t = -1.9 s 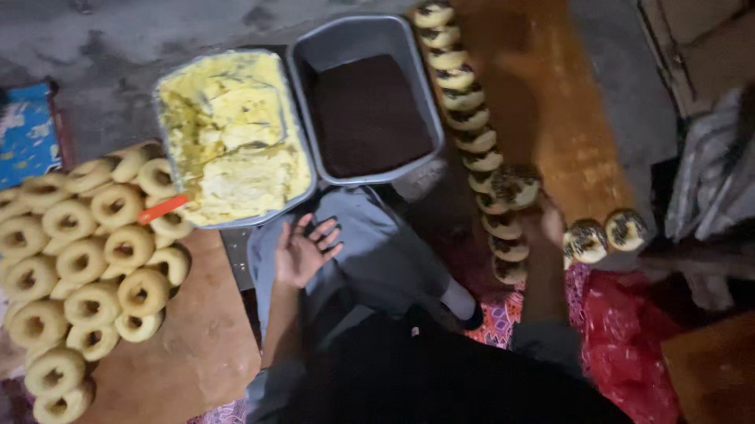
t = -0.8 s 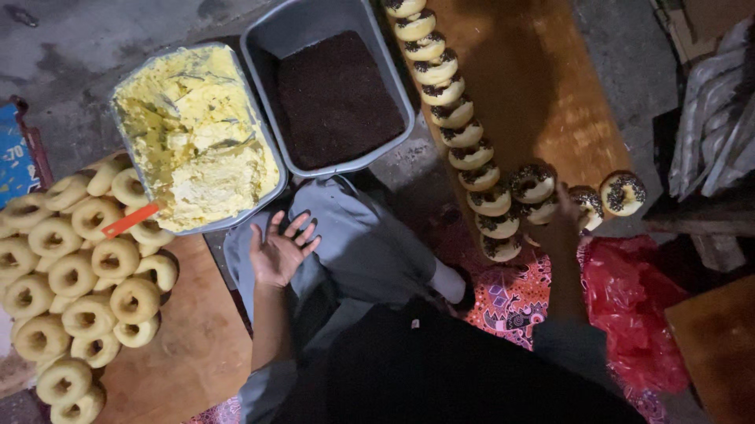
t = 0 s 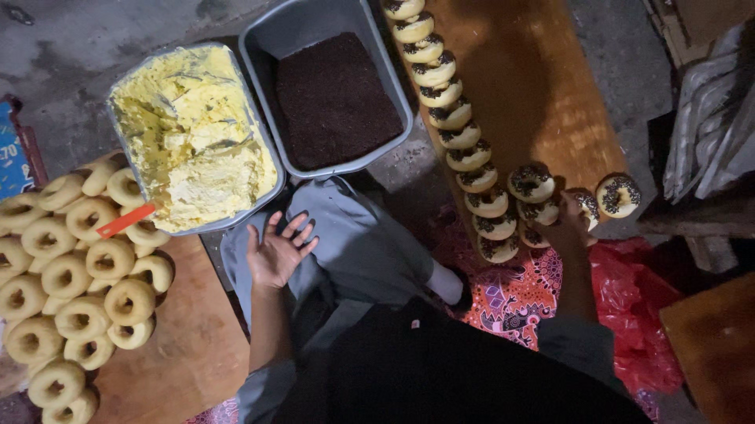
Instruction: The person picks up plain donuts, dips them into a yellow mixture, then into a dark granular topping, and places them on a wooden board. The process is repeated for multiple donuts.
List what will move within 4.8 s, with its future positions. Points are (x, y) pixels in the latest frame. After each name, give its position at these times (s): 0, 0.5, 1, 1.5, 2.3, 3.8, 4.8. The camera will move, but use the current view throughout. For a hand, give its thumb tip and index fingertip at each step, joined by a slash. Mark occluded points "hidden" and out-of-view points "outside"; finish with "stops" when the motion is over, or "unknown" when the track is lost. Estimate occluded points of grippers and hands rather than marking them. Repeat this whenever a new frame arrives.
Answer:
ring donut: (55, 384) (55, 384) (55, 384) (55, 384) (55, 384) (266, 220) (244, 185)
ring donut: (70, 409) (70, 409) (70, 409) (70, 409) outside (145, 335) (151, 293)
left hand: (247, 227)/(279, 214) (245, 226)/(277, 214) (245, 226)/(277, 214) (246, 231)/(273, 219) outside (171, 307)/(190, 287) (163, 282)/(181, 254)
right hand: (525, 226)/(562, 192) (512, 204)/(550, 163) (509, 202)/(549, 164) (405, 235)/(412, 209) (321, 277)/(309, 252) (218, 279)/(197, 259) (186, 238)/(160, 226)

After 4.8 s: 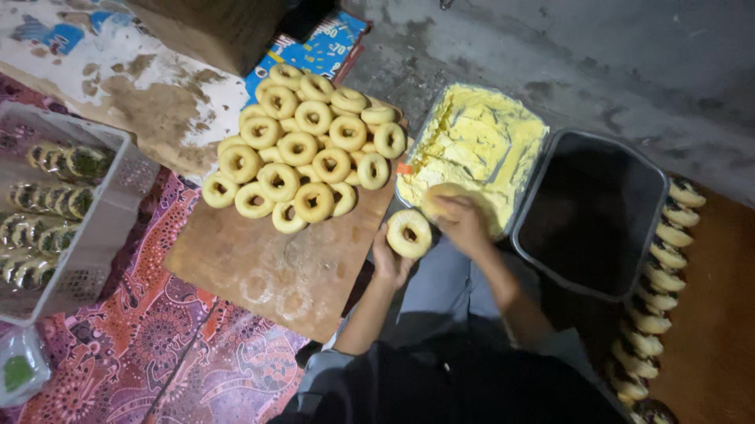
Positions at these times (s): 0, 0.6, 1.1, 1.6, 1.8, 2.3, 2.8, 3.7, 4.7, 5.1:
ring donut: (445, 203) (410, 238) (470, 252) (508, 243) (484, 246) (567, 219) (553, 222) (696, 406) (687, 409) (687, 409)
ring donut: (408, 233) (405, 255) (471, 265) (463, 273) (470, 270) (468, 255) (470, 256) (486, 262) (557, 215) (566, 235)
left hand: (381, 222)/(407, 216) (381, 227)/(414, 225) (456, 261)/(457, 241) (427, 251)/(453, 245) (437, 250)/(464, 247) (434, 248)/(458, 244) (438, 250)/(459, 245) (449, 245)/(472, 244) (460, 253)/(481, 262) (446, 251)/(470, 261)
right hand: (437, 216)/(436, 194) (425, 265)/(417, 242) (493, 256)/(483, 246) (503, 263)/(521, 242) (485, 271)/(494, 248) (580, 227)/(574, 207) (563, 228)/(562, 220) outside/(724, 422) (559, 216)/(569, 205) (572, 235)/(576, 230)

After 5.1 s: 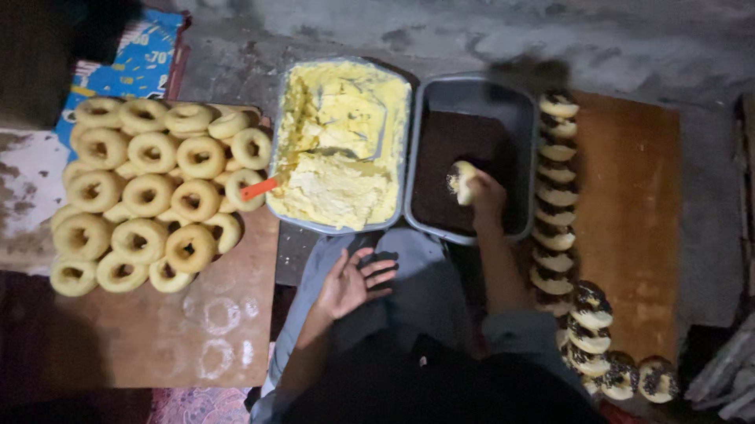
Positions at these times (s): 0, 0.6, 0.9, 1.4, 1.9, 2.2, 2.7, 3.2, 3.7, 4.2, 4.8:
ring donut: (462, 183) (606, 264) (592, 273) (592, 262) stops
ring donut: (251, 148) (251, 148) (251, 148) (251, 148) (251, 148) (251, 148) (251, 148) (251, 148) (277, 187) (272, 245) (330, 236)
ring donut: (244, 190) (244, 190) (244, 190) (244, 190) (244, 190) (244, 190) (244, 190) (244, 190) (247, 219) (251, 250) (316, 254)
light brown wooden board: (165, 250) (165, 250) (165, 250) (165, 250) (165, 250) (179, 262) (179, 301) (175, 309) stops
left hand: (343, 250)/(370, 250) (340, 240)/(372, 246) (351, 238)/(379, 251) (355, 245)/(380, 259) (239, 317)/(257, 315) (211, 356)/(228, 361) (189, 401)/(209, 403) (218, 366)/(208, 370) (286, 196)/(264, 192) (272, 245)/(251, 249) (298, 240)/(301, 238)
right hand: (468, 181)/(471, 173) (629, 279)/(632, 271) (618, 277)/(619, 275) (490, 286)/(488, 282) (418, 309)/(420, 308) (414, 303)/(413, 298) (416, 287)/(411, 281) (412, 289)/(408, 283) (415, 283)/(412, 275) (399, 274)/(396, 264) (339, 255)/(341, 233)

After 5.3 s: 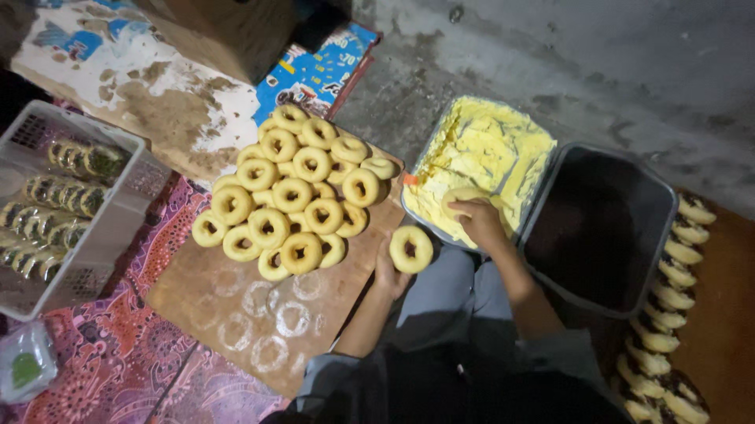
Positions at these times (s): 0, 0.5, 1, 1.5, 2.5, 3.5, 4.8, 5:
ring donut: (464, 204) (466, 200) (463, 209) (451, 268) (595, 238) outside (732, 403) (732, 403)
ring donut: (410, 249) (417, 247) (418, 250) (429, 259) (460, 290) (446, 277) (549, 248) (550, 248)
left hand: (388, 232)/(408, 234) (389, 231)/(417, 233) (390, 235)/(417, 234) (419, 255)/(433, 245) (439, 273)/(463, 273) (430, 263)/(450, 262) (452, 274)/(470, 276) (444, 273)/(463, 273)
right hand: (460, 212)/(455, 197) (455, 217)/(447, 204) (454, 221)/(447, 207) (446, 291)/(452, 273) (587, 239)/(592, 222) outside (547, 253)/(549, 238) (556, 260)/(558, 245)

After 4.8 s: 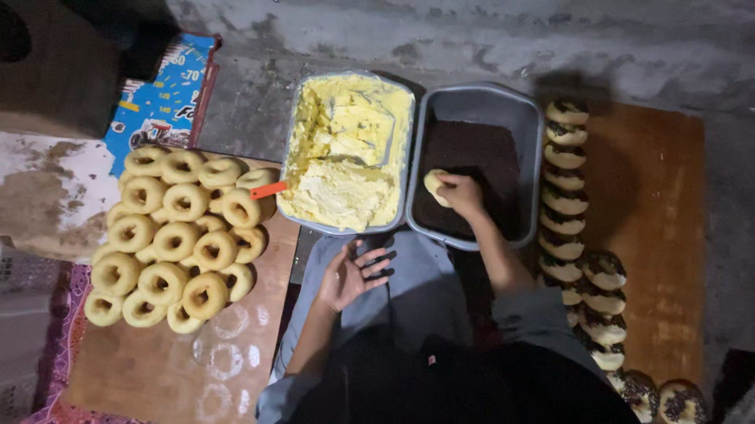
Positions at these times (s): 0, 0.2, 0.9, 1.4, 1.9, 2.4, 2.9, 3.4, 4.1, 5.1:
ring donut: (439, 187) (437, 188) (606, 235) (580, 228) stops
ring donut: (256, 179) (256, 179) (256, 179) (256, 179) (256, 179) (239, 172) (313, 257) (306, 290) (347, 251) (289, 215)
ring donut: (241, 207) (241, 207) (241, 207) (241, 207) (221, 194) (249, 238) (289, 299) (264, 280) (265, 278) (285, 231)
left hand: (343, 246)/(362, 242) (336, 248)/(355, 242) (329, 238)/(354, 234) (328, 238)/(353, 233) (234, 187)/(218, 188) (257, 179)/(241, 170) (312, 285)/(295, 259) (249, 274)/(269, 241) (263, 275)/(262, 252) (273, 223)/(298, 212)
right hand: (436, 193)/(434, 179) (442, 197)/(439, 183) (618, 243)/(620, 235) (581, 262)/(585, 251) (413, 284)/(409, 277) (408, 264)/(408, 258) (331, 246)/(326, 242) (314, 286)/(315, 267) (375, 230)/(350, 229) (310, 232)/(299, 215)

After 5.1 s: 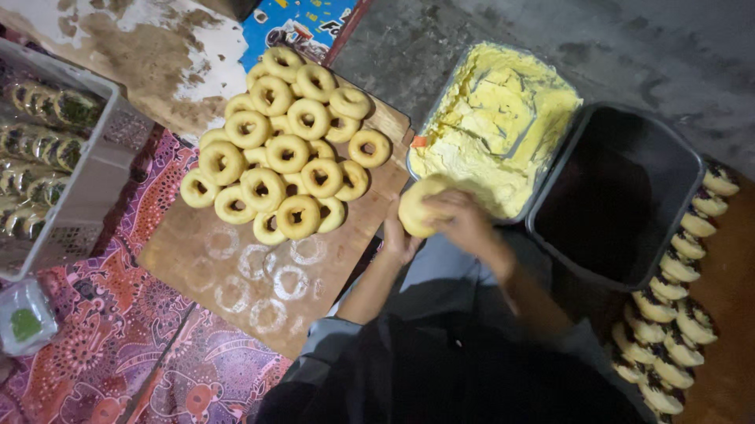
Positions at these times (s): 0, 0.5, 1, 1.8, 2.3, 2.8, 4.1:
ring donut: (427, 203) (425, 215) (462, 235) (529, 276) (588, 231) (588, 230) outside
ring donut: (413, 216) (417, 227) (433, 239) (479, 275) (467, 263) (466, 268) (543, 329)
left hand: (393, 198)/(422, 197) (402, 207)/(425, 202) (403, 214)/(434, 212) (441, 249)/(468, 239) (426, 242)/(451, 237) (427, 247)/(450, 247) (523, 286)/(532, 301)
right hand: (433, 224)/(430, 204) (432, 236)/(425, 223) (457, 254)/(451, 236) (500, 280)/(517, 259) (593, 232)/(598, 208) (588, 236)/(585, 222) (538, 311)/(520, 301)

